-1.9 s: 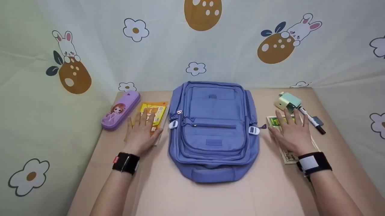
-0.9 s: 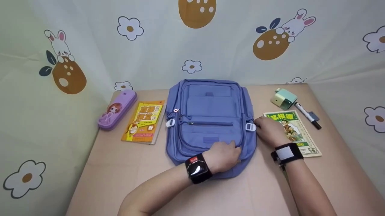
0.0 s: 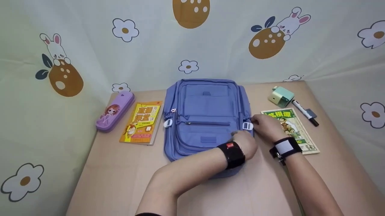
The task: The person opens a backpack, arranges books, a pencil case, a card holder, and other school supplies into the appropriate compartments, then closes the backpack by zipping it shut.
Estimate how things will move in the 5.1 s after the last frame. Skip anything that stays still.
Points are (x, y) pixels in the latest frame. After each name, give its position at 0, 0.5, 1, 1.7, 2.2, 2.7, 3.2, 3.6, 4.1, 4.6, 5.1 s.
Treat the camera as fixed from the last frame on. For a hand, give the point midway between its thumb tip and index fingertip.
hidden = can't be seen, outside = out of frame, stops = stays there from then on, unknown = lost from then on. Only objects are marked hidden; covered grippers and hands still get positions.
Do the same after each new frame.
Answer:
left hand: (245, 145) (237, 145) (239, 146) (233, 151) (233, 150) (222, 156) (218, 149) (218, 145) (202, 153) (203, 151) (198, 154)
right hand: (249, 126) (251, 126) (254, 135) (255, 137) (254, 152) (254, 151) (252, 155) (245, 155) (245, 155) (236, 159) (229, 160)

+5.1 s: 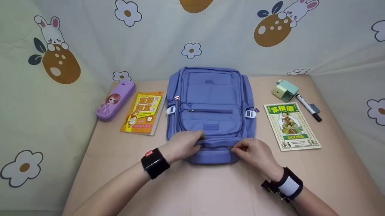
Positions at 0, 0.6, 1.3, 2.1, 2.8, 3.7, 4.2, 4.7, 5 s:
left hand: (199, 145) (191, 143) (193, 146) (199, 153) (188, 156) (187, 157) (171, 151) stops
right hand: (230, 152) (224, 154) (204, 156) (210, 149) (215, 148) (199, 151) (203, 148) (191, 150) (188, 150)

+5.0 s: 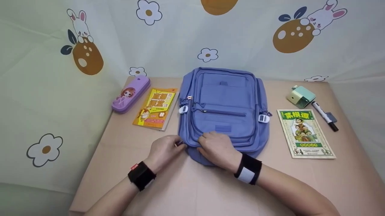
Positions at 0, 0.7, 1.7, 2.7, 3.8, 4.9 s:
left hand: (180, 148) (171, 136) (172, 128) (173, 111) (202, 145) (200, 124)
right hand: (197, 147) (200, 148) (199, 147) (199, 147) (241, 151) (255, 130)

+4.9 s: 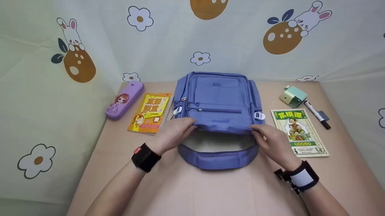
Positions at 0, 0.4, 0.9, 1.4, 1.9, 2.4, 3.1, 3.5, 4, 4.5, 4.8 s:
green and cream book: (299, 132) (299, 132) (299, 132) (299, 132) (298, 132) (298, 132) (305, 127) (310, 147) (268, 161) (232, 136) (220, 130)
left hand: (194, 128) (194, 116) (194, 115) (196, 116) (196, 117) (196, 117) (195, 115) stops
right hand: (249, 132) (253, 119) (266, 116) (303, 145) (304, 147) (305, 144) (322, 132) (325, 145) (283, 155) (247, 137) (233, 130)

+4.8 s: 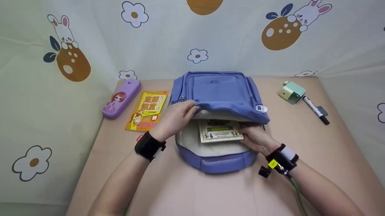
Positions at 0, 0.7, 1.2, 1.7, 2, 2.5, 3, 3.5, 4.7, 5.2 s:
orange and yellow book: (148, 111) (148, 111) (148, 111) (148, 111) (148, 111) (148, 111) (148, 111) (149, 113) (161, 107) (212, 163)
left hand: (195, 111) (194, 111) (194, 113) (194, 113) (195, 114) (190, 110) (143, 121) (139, 123) (138, 114) (182, 156)
right hand: (232, 127) (226, 121) (237, 142) (248, 113) (244, 116) (243, 112) (243, 112) (241, 112) stops

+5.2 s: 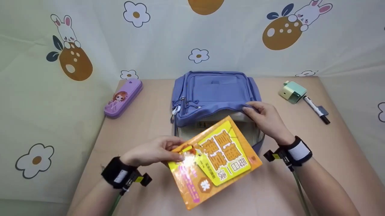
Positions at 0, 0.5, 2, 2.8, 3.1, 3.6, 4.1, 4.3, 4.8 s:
orange and yellow book: (214, 161) (208, 145) (214, 127) (210, 129) (210, 129) hidden hidden hidden hidden
left hand: (184, 154) (187, 146) (196, 123) (181, 121) (192, 123) (192, 138) (192, 146) (193, 148) (193, 153)
right hand: (240, 109) (240, 108) (239, 109) (239, 112) (239, 118) (239, 136) (238, 144) (238, 148) (238, 155)

